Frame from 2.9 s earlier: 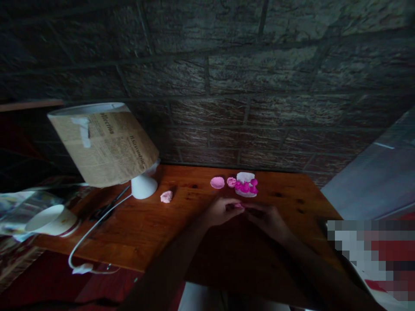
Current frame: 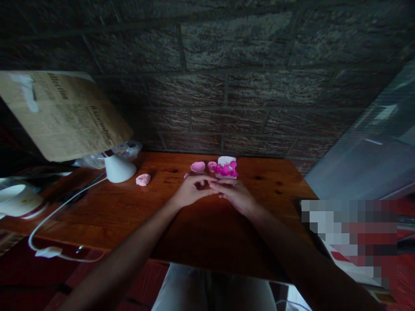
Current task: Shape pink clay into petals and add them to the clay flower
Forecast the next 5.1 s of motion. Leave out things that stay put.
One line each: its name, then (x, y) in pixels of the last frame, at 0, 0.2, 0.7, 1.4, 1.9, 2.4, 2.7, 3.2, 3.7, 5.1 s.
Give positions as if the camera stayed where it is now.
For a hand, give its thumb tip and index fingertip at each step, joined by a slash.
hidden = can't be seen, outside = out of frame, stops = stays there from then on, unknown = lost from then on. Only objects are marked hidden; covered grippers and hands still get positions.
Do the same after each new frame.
left hand: (217, 192)/(217, 184) (214, 185)/(214, 181) (212, 184)/(212, 184) (213, 181)/(211, 191) (212, 179)/(210, 188) (213, 181)/(212, 180) (214, 182)/(216, 179) (212, 176)/(211, 181) (211, 177)/(214, 179) (213, 181)/(215, 178)
right hand: (209, 186)/(209, 186) (214, 180)/(211, 181) (215, 180)/(212, 177) (213, 182)/(210, 185) (213, 181)/(210, 182) (215, 179)/(213, 178) (213, 181)/(212, 182) (210, 182)/(208, 181) (212, 181)/(210, 178) (215, 180)/(212, 179)

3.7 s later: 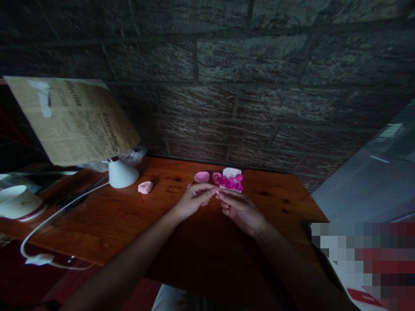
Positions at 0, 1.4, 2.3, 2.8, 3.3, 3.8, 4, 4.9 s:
left hand: (218, 191)/(220, 192) (220, 195)/(221, 192) (218, 194)/(220, 195) (217, 194)/(216, 196) (216, 193)/(217, 194) (220, 200)/(219, 194) (219, 198)/(218, 192) (219, 197)/(219, 195)

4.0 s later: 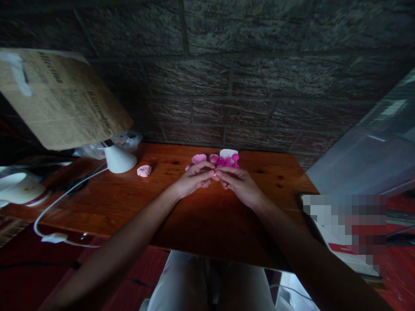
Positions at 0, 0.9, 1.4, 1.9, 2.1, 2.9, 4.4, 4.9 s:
tiny pink clay petal: (216, 176) (215, 174) (215, 170) (214, 173) (213, 174) (216, 170) (207, 165) (209, 164)
left hand: (215, 174)/(215, 170) (214, 173)/(215, 173) (215, 171)/(216, 173) (216, 172)/(218, 171) (215, 172)/(216, 173) (216, 174)/(218, 171) (210, 169)/(209, 161) (211, 169)/(211, 161)

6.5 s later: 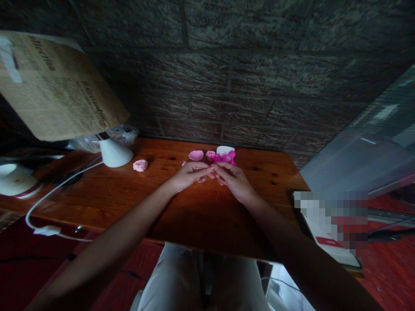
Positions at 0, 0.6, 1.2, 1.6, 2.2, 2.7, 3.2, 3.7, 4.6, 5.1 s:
tiny pink clay petal: (212, 168) (211, 169) (210, 170) (210, 168) (211, 168) (212, 168) (210, 169) (207, 165) (203, 166) (205, 170)
left hand: (214, 171)/(215, 176) (212, 169)/(213, 174) (211, 165)/(213, 174) (212, 166)/(211, 174) (211, 169)/(212, 166) (211, 171)/(212, 169) (211, 169)/(211, 170) (209, 165)/(211, 166) (207, 162)/(208, 165) (210, 167)/(210, 171)

